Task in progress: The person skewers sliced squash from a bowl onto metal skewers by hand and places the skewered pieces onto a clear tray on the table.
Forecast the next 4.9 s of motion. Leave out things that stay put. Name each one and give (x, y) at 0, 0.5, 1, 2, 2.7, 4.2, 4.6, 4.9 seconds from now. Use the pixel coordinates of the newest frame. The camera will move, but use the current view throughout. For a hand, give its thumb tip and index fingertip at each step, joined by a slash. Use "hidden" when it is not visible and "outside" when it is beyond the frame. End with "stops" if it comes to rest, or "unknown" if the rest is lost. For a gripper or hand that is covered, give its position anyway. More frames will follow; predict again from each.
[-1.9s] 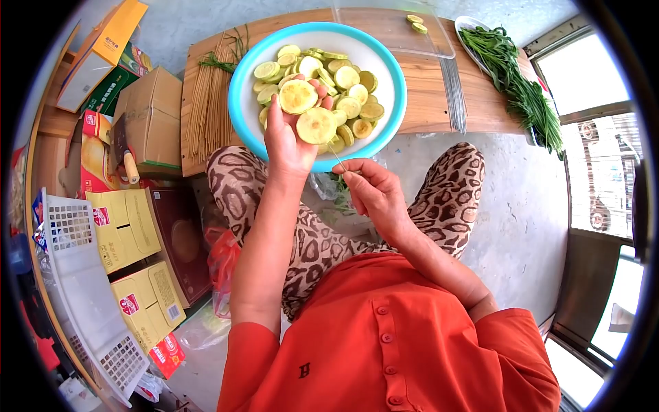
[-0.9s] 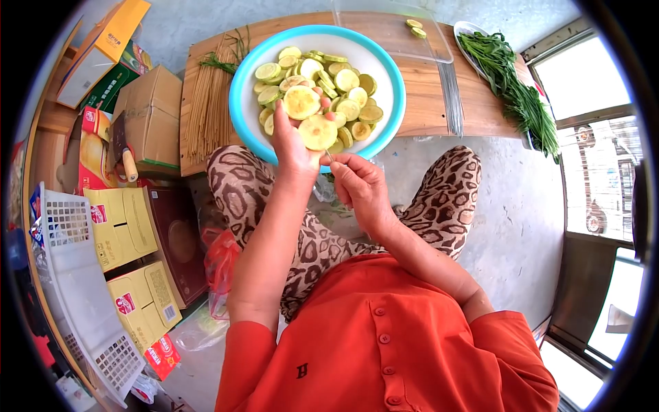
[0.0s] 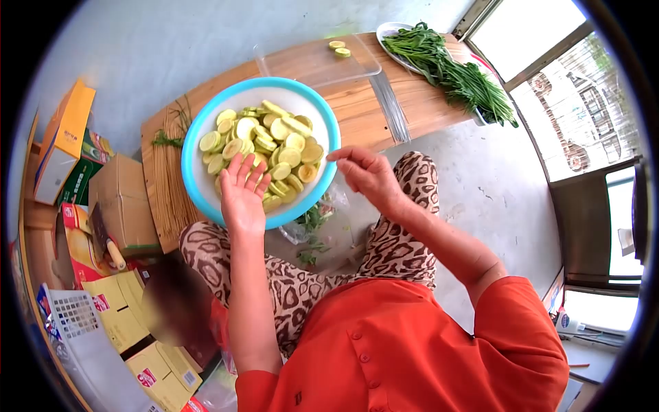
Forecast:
metal skewer with two squash slices: (295, 126) (340, 71) (332, 60) stops
thin metal skewer: hidden hidden hidden hidden hidden (313, 196) (313, 204) (332, 219)
left hand: (221, 170)/(240, 155) (238, 162)/(259, 152) (242, 162)/(265, 153) (253, 161)/(273, 153) (265, 162)/(279, 158) (276, 158)/(287, 150) (282, 167)/(289, 162) (268, 166)/(275, 163)
right hand: (342, 164)/(330, 160) (356, 84)/(354, 88) (343, 76)/(345, 71) (339, 72)/(341, 67) (399, 128)/(405, 125) (343, 238)/(345, 236) (331, 232)/(327, 230) (335, 221)/(329, 222)

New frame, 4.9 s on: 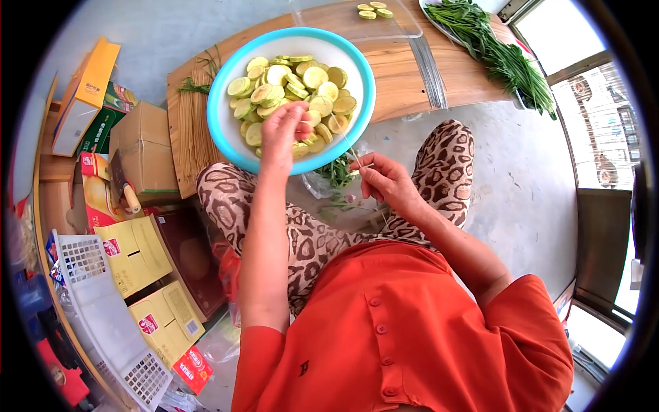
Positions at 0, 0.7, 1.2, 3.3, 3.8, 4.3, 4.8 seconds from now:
thin metal skewer: (360, 168) (370, 152) (370, 150) hidden (300, 140) (297, 138) (291, 130)
round squash slice: hidden hidden (321, 108) (257, 89) (257, 89) (257, 88) (266, 90)
left hand: (297, 108)/(305, 106) (285, 90)/(282, 81) (320, 111)/(317, 100) (239, 86)/(264, 70) unknown
right hand: (363, 170)/(357, 171) (385, 177)/(377, 177) (386, 177)/(377, 178) unknown

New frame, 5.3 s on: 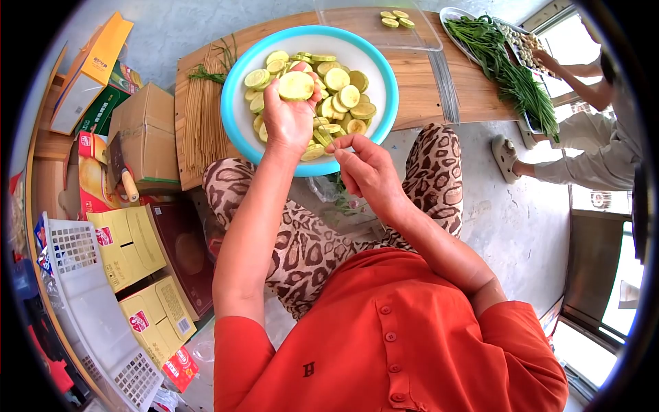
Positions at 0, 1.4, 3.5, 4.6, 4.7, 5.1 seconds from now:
thin metal skewer: (317, 128) (378, 133) (316, 147) (314, 144) stops
round squash slice: (295, 87) (369, 110) (312, 140) (308, 137) (308, 136) (308, 131)
round squash slice: hidden hidden (265, 98) (277, 100) stops
left hand: (279, 78)/(307, 65) (308, 130)/(314, 126) (242, 88)/(265, 81) (250, 85)/(278, 83) (251, 85)/(279, 83) (256, 85)/(286, 81)
right hand: (340, 150)/(333, 154) (391, 148)/(380, 150) (351, 182)/(342, 184) (346, 177)/(338, 180) (345, 176)/(337, 178) (344, 171)/(336, 173)

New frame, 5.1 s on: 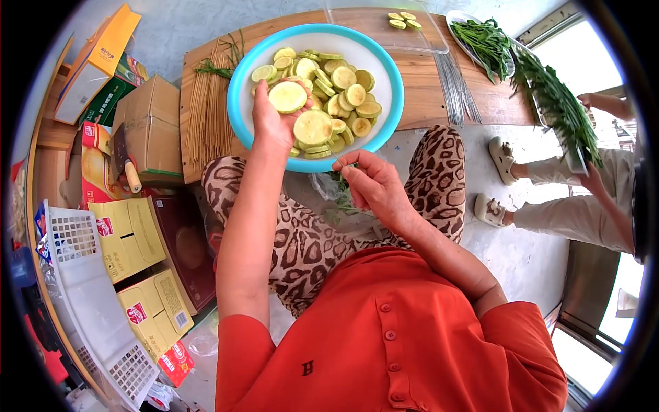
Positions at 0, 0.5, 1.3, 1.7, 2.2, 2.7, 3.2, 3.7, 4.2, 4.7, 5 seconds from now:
white bowl with blue rim: (315, 98) (315, 98) (315, 98) (315, 98) (315, 98) (315, 98) (315, 98) (315, 98) (315, 98) (315, 101) (324, 110)
thin metal skewer: (318, 137) (316, 134) (313, 130) (314, 131) (317, 133) (308, 125) (316, 125) (406, 68) (412, 37) (405, 35) (405, 35)
round squash slice: (312, 128) (310, 125) (306, 121) (309, 124) (312, 125) (300, 118) (308, 117) (401, 59) (406, 31) stops
round squash slice: (287, 97) (290, 97) (286, 96) (288, 97) (291, 96) (274, 94) (281, 97) (386, 38) (396, 21) stops
left hand: (262, 81)/(292, 78) (266, 81)/(295, 79) (262, 83)/(292, 79) (264, 84)/(293, 80) (251, 78)/(290, 79) (228, 84)/(269, 72) (242, 82)/(279, 74) (254, 77)/(279, 73) (268, 68)/(294, 67) (253, 114)/(228, 95) (258, 144)/(238, 118)

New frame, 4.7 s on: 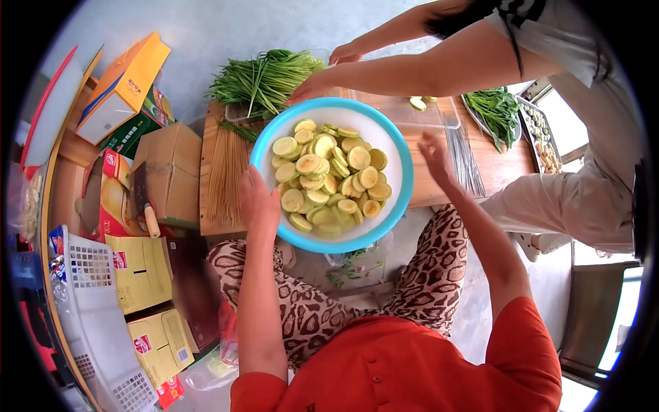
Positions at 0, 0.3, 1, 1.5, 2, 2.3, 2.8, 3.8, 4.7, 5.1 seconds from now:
white bowl with blue rim: (331, 175) (338, 186) (345, 196) stops
thin metal skewer: hidden hidden hidden (279, 126) (276, 131) (290, 108) (294, 101) (478, 163) hidden hidden
left hand: (272, 190)/(250, 168) (274, 219)/(258, 193) (281, 129)/(278, 130) (276, 138)/(279, 134) (277, 132)/(277, 134) (290, 110)/(292, 113) (292, 99)/(298, 105) (293, 110)/(296, 119) (279, 179)/(268, 163) (286, 166)/(277, 153)
right hand: (418, 146)/(424, 133) (412, 184)/(413, 183) (420, 197)/(420, 192) (420, 198)/(420, 194) (422, 195)/(425, 187) (372, 142)/(368, 136) (289, 105)/(285, 111) (480, 183)/(479, 188) (417, 226)/(416, 225) (432, 222)/(424, 224)

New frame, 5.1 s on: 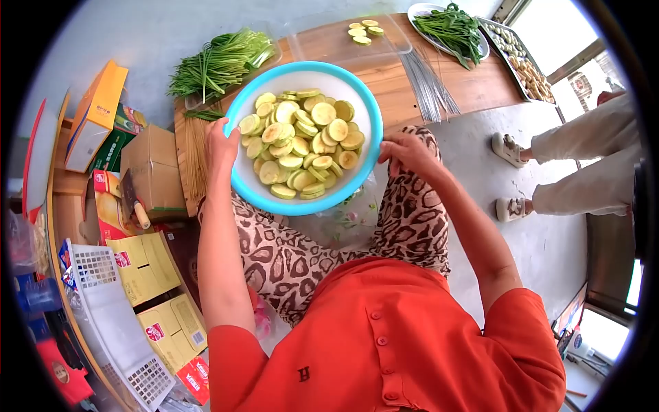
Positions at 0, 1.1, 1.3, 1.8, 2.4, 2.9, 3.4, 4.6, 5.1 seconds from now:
thin metal skewer: hidden (424, 105) (423, 107) (424, 113) (436, 136) (352, 223) (307, 159) (295, 129) (268, 146)
left hand: (236, 128)/(226, 119) (258, 118)/(257, 113) (260, 119)/(259, 114) (264, 119)/(263, 114) (283, 117)/(285, 112) (269, 146)/(279, 142) (294, 141)/(307, 139) (222, 111)/(247, 105) (221, 125)/(242, 114)
right hand: (386, 141)/(381, 146) (428, 125)/(428, 129) (427, 124)/(424, 130) (429, 127)/(427, 132) (446, 159)/(443, 167) (380, 252)/(374, 248) (322, 177)/(320, 183) (322, 129)/(312, 138) (298, 155)/(289, 162)

